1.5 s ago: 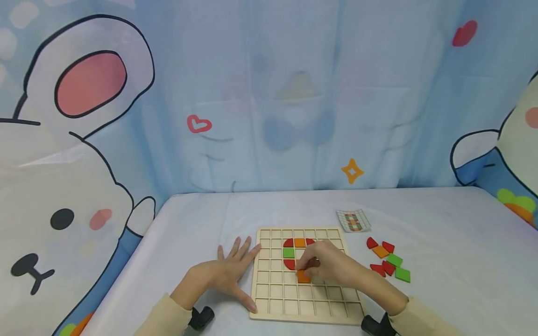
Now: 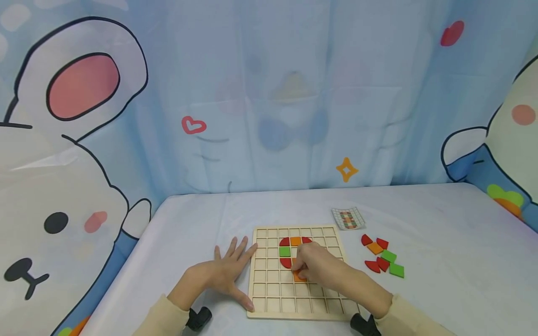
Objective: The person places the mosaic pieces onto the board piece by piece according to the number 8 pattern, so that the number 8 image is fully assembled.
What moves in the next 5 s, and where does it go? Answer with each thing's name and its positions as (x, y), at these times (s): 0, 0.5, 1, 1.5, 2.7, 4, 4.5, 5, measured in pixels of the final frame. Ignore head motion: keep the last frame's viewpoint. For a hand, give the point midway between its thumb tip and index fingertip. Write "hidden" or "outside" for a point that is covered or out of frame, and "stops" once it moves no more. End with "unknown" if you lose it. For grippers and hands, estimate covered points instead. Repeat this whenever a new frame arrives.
red quarter-circle tile: (372, 266) (372, 266) (372, 266) (371, 265) (371, 264) (313, 262) (290, 272) (286, 276)
right hand: (309, 271) (313, 273) (360, 273) (380, 264) (380, 262) (325, 263) (301, 268) (295, 272)

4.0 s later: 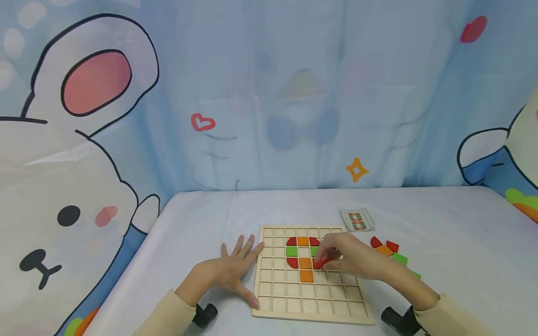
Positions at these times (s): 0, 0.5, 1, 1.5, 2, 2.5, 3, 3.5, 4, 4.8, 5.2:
red quarter-circle tile: (320, 263) (297, 272) (292, 276) stops
right hand: (332, 264) (308, 269) (302, 272) (301, 274) (301, 272) (301, 271) (302, 274) (304, 274) (347, 272) (400, 267) (392, 264)

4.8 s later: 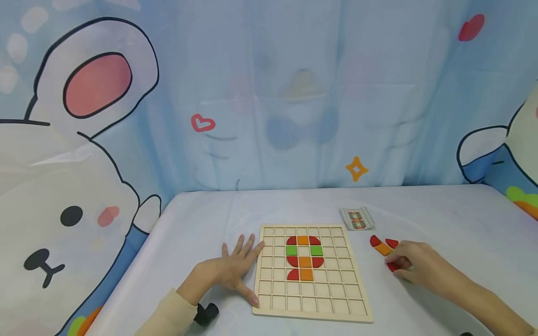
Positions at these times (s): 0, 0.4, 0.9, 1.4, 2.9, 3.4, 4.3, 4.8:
red quarter-circle tile: (393, 267) (385, 265) (386, 264) (391, 265) (336, 268) (328, 269) (320, 276) (320, 276)
right hand: (400, 266) (392, 263) (392, 262) (393, 264) (342, 269) (335, 272) (327, 271) (327, 271)

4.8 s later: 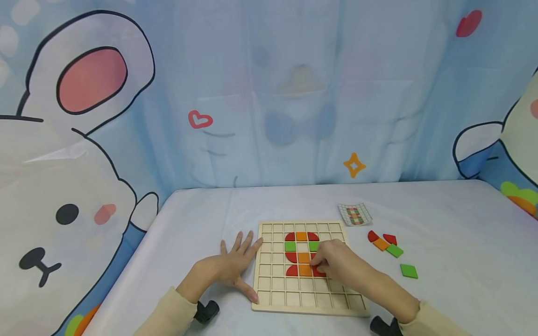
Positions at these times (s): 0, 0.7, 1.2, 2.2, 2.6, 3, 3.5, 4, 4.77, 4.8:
green square tile: (394, 251) (394, 251) (393, 251) (391, 250) (395, 255) (395, 256) (349, 253) (294, 279) (292, 284) (293, 284)
right hand: (326, 266) (331, 269) (372, 251) (401, 249) (404, 253) (405, 253) (358, 253) (304, 273) (301, 279) (301, 279)

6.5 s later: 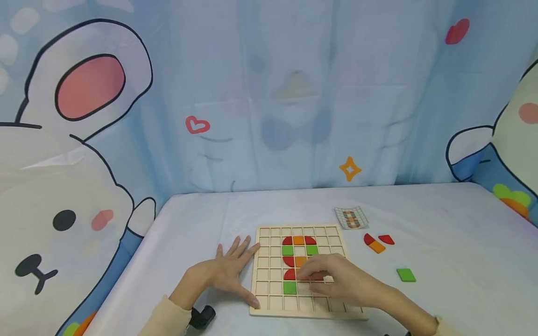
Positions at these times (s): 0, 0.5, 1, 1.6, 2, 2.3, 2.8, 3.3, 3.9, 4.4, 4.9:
green square tile: (406, 274) (406, 274) (406, 274) (403, 274) (367, 268) (337, 275) (319, 284) (319, 288) stops
right hand: (315, 282) (388, 272) (408, 270) (409, 272) (375, 267) (346, 272) (326, 280) (325, 284) stops

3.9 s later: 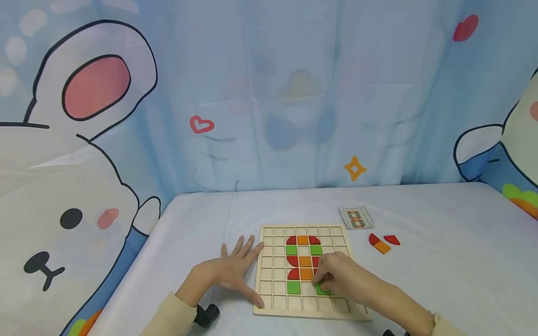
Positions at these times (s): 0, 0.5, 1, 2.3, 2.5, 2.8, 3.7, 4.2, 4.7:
red quarter-circle tile: (374, 239) (374, 239) (374, 239) (374, 237) (373, 237) (371, 238) (331, 254) (296, 294) (294, 301)
right hand: (327, 284) (328, 284) (330, 284) (382, 236) (382, 237) (381, 238) (339, 257) (304, 288) (301, 296)

